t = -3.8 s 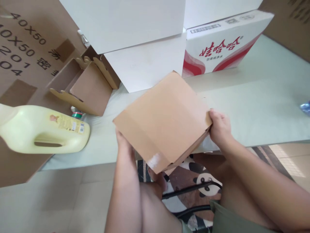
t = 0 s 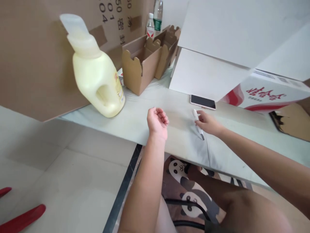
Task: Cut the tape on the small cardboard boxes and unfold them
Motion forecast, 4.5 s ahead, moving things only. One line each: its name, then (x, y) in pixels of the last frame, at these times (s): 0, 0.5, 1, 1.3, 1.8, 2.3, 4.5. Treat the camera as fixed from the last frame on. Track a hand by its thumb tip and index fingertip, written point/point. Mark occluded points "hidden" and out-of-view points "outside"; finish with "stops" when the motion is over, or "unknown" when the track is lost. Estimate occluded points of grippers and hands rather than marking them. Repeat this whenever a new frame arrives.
small brown cardboard box: (141, 63) (141, 63) (151, 79) (210, 130) (234, 136) (226, 132) (227, 138)
white utility knife: (198, 124) (159, 68) (167, 80) (265, 142) (287, 148) (307, 146) (291, 148)
left hand: (155, 108)/(160, 111) (147, 108)/(150, 110) (136, 112)/(137, 115) (152, 103)/(161, 102) (215, 113)/(217, 106) (221, 112)/(221, 116) (290, 128)/(257, 142)
right hand: (196, 122)/(193, 115) (155, 77)/(153, 72) (166, 87)/(168, 88) (246, 135)/(242, 130) (259, 143)/(261, 135) (260, 141)/(270, 133) (253, 146)/(262, 140)

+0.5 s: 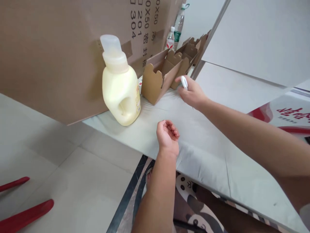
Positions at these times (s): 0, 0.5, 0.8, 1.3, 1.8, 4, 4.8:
small brown cardboard box: (161, 76) (170, 90) (236, 153) (270, 165) (260, 159) (258, 165) (233, 138)
white utility knife: (185, 83) (196, 99) outside outside outside outside outside
left hand: (165, 121)/(169, 124) (154, 124)/(156, 128) (174, 119)/(182, 117) (250, 140)/(250, 129) (256, 138)/(253, 141) outside (228, 129)/(237, 123)
right hand: (176, 90)/(175, 84) (188, 101)/(190, 102) (292, 172)/(285, 164) (305, 181)/(308, 171) (307, 179)/outside (297, 185)/outside (281, 171)/(271, 165)

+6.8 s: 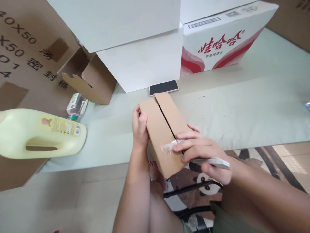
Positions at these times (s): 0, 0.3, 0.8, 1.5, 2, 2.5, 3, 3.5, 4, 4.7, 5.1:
white utility knife: (212, 162) (210, 164) (210, 164) (208, 164) (208, 164) stops
right hand: (202, 173)/(183, 165) (197, 173)/(182, 166) (195, 172)/(183, 166) (193, 171)/(183, 166) (190, 167)/(183, 166) (187, 165)/(183, 166) (188, 162)/(184, 166) (188, 163)/(184, 166) (189, 162)/(184, 166) stops

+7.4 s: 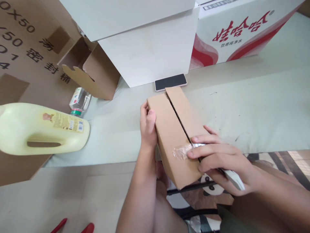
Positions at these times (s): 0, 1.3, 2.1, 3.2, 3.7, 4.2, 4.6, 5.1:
small brown cardboard box: (176, 134) (176, 134) (176, 134) (176, 134) (176, 133) (170, 127) (167, 123) (172, 116)
white utility knife: (232, 177) (233, 178) (233, 178) (233, 177) (229, 163) (226, 150) (209, 140) (218, 132)
right hand: (206, 166)/(200, 173) (205, 169)/(200, 173) (206, 168)/(200, 174) (205, 169)/(200, 173) (206, 168)/(200, 174) (221, 140)/(201, 132) (206, 121)/(195, 131) (219, 115)/(203, 116)

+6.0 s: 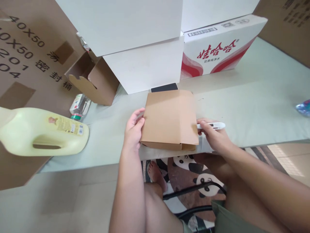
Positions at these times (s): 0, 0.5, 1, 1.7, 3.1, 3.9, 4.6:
small brown cardboard box: (170, 120) (172, 120) (174, 121) (175, 122) (174, 122) (179, 120) (180, 119)
white utility knife: (211, 126) (214, 122) (218, 125) (220, 125) (212, 120) (216, 116) (217, 114)
left hand: (145, 118)/(144, 111) (147, 119)/(150, 117) (148, 118)/(151, 116) (148, 118)/(150, 117) (148, 118)/(149, 117) (149, 119)/(151, 116) (152, 119)/(152, 115)
right hand: (198, 121)/(195, 126) (204, 120)/(200, 124) (212, 120)/(207, 129) (215, 116)/(213, 129) (199, 117)/(201, 122) (202, 115)/(202, 117) (203, 113)/(204, 116)

